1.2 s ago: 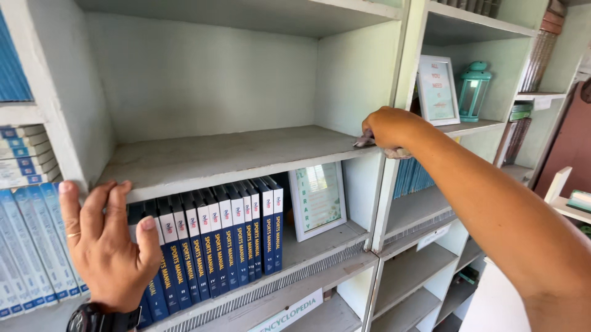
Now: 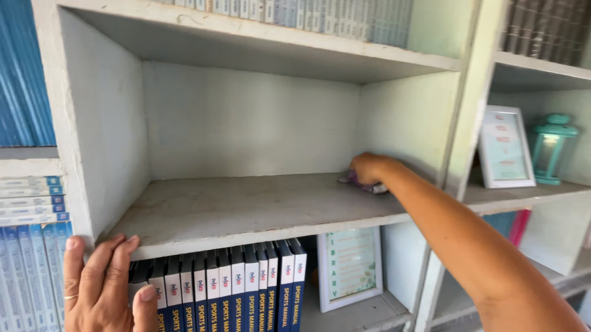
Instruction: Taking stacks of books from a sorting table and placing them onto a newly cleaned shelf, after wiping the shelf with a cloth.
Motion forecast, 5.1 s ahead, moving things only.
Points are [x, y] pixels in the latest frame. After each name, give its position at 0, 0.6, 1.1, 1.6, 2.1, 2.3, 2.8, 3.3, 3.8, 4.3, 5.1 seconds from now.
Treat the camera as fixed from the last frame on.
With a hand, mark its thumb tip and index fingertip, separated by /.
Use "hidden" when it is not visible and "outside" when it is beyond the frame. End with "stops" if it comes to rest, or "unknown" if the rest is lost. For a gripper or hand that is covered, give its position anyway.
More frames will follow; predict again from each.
purple cleaning cloth: [362, 182] [360, 179] [434, 214] [390, 192] [235, 181] [285, 154] [309, 178] [294, 144] [249, 179] [190, 185] [249, 181]
left hand: [144, 293]/[134, 246] [147, 282]/[134, 237] [147, 278]/[143, 236] [158, 283]/[144, 239] [164, 286]/[150, 239] [156, 293]/[140, 242] [175, 285]/[149, 237] [169, 288]/[145, 239] [172, 280]/[153, 232] [163, 283]/[149, 234] [170, 279]/[156, 233]
right hand: [344, 187]/[353, 187] [367, 189]/[352, 184] [432, 213]/[437, 218] [397, 195]/[376, 189] [220, 177]/[208, 172] [294, 148]/[270, 143] [290, 180]/[281, 178] [278, 142]/[287, 146] [220, 180]/[213, 179] [178, 175]/[149, 186] [227, 180]/[248, 186]

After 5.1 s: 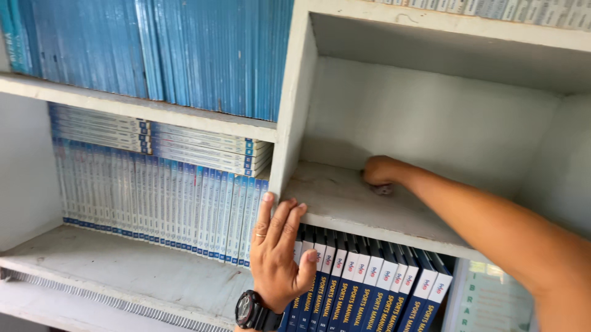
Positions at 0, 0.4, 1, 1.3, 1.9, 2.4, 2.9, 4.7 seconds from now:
purple cleaning cloth: [379, 185] [321, 166] [327, 164] [333, 164] [488, 203] [402, 206] [369, 158] [174, 312]
left hand: [312, 257]/[305, 213] [311, 255]/[305, 210] [311, 257]/[307, 212] [313, 260]/[308, 213] [317, 267]/[309, 220] [296, 266]/[274, 215] [293, 253]/[278, 203] unknown
right hand: [358, 179]/[376, 190] [315, 164]/[317, 169] [323, 161]/[304, 162] [330, 156]/[306, 160] [492, 186]/[459, 178] [369, 187]/[384, 202] [351, 121]/[360, 140] [186, 290]/[156, 280]

